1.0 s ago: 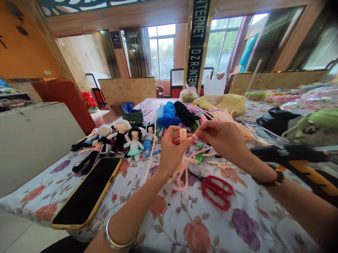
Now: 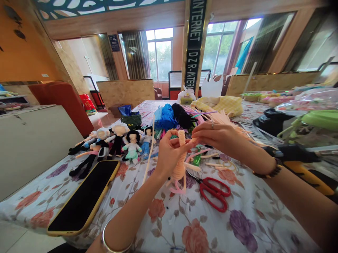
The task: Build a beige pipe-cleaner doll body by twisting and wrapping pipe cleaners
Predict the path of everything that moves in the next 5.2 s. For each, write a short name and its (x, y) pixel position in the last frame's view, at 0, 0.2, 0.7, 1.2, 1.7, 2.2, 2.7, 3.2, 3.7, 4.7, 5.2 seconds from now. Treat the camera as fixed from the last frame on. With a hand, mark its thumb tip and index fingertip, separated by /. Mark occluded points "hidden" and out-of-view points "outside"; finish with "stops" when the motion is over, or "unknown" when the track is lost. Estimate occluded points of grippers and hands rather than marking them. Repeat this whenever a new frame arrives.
left hand: (197, 142)/(181, 138) (198, 144)/(182, 139) (200, 148)/(182, 140) (195, 140)/(180, 135) (192, 137)/(191, 137) (191, 137)/(190, 141) (192, 137)/(190, 137) (190, 136)/(189, 138) (188, 136)/(181, 132) (200, 148)/(184, 139) (203, 151)/(186, 139)
right hand: (197, 138)/(191, 141) (198, 141)/(192, 143) (199, 144)/(195, 148) (197, 132)/(190, 132) (194, 136)/(191, 138) (192, 140)/(190, 145) (192, 138)/(191, 142) (190, 140)/(194, 152) (197, 141)/(189, 140) (192, 143)/(189, 136) (192, 143)/(185, 130)

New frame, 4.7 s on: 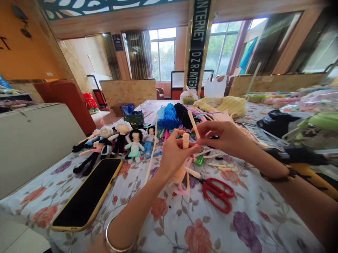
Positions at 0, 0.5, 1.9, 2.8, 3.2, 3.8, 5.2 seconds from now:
left hand: (205, 147)/(188, 138) (208, 151)/(190, 139) (200, 141)/(184, 135) (202, 147)/(186, 137) (205, 148)/(188, 138) (201, 145)/(184, 136) (192, 134)/(193, 140)
right hand: (196, 142)/(193, 135) (196, 142)/(189, 129) (197, 140)/(193, 140) (198, 141)/(197, 145) (200, 142)/(201, 147) (202, 140)/(194, 144) (197, 140)/(201, 147)

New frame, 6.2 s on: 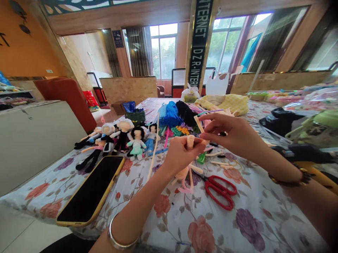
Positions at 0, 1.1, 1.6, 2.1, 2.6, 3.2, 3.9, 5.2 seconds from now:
beige pipe-cleaner doll body: (185, 164) (187, 161) (186, 158) (185, 158) (185, 154) (189, 158) (186, 155) (181, 155)
left hand: (206, 145)/(206, 146) (212, 147)/(207, 145) (206, 140)/(201, 140) (199, 132)/(196, 133) (200, 138)/(191, 133) (191, 146)/(197, 142) (196, 138)/(193, 133) (192, 129)/(193, 131)
right hand: (201, 135)/(197, 124) (202, 137)/(205, 142) (198, 136)/(208, 145) (198, 136)/(196, 138) (198, 137)/(197, 139) (201, 140)/(199, 145) (196, 139)/(197, 139) (220, 143)/(219, 142)

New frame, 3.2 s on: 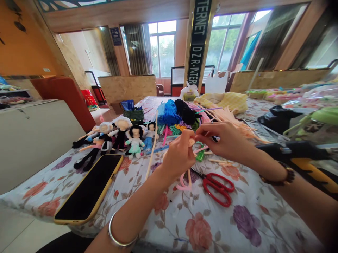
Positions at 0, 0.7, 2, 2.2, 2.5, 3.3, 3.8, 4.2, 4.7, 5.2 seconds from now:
beige pipe-cleaner doll body: (187, 156) (184, 152) (179, 153) (187, 148) (191, 152) (182, 148) stops
black and orange glue gun: (297, 155) (297, 155) (297, 155) (294, 156) (296, 153) (305, 143) (277, 145) (275, 147) stops
left hand: (189, 144)/(195, 140) (194, 135)/(190, 131) (189, 127)/(191, 128) (199, 137)/(198, 135) (198, 143)/(200, 146) (197, 150)/(202, 150) (195, 148)/(200, 146) (197, 149)/(201, 148) (198, 150)/(202, 148) (199, 150)/(203, 150)
right hand: (198, 138)/(197, 142) (194, 137)/(195, 137) (218, 140)/(217, 140) (285, 162)/(328, 177) unknown

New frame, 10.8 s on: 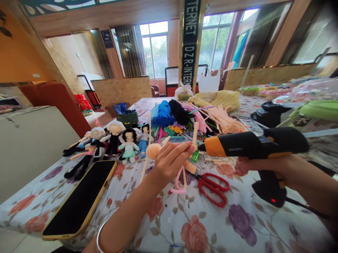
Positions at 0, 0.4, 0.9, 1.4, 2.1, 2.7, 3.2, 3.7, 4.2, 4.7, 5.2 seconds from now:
right hand: (237, 166)/(241, 164) (237, 166)/(243, 167) (237, 165)/(243, 166) (238, 168)/(241, 167) (237, 166)/(244, 165) (237, 166)/(243, 165) (239, 166)/(241, 165) (239, 164)/(243, 166) (240, 165)/(246, 168) (239, 164)/(249, 168) (238, 165)/(242, 164)

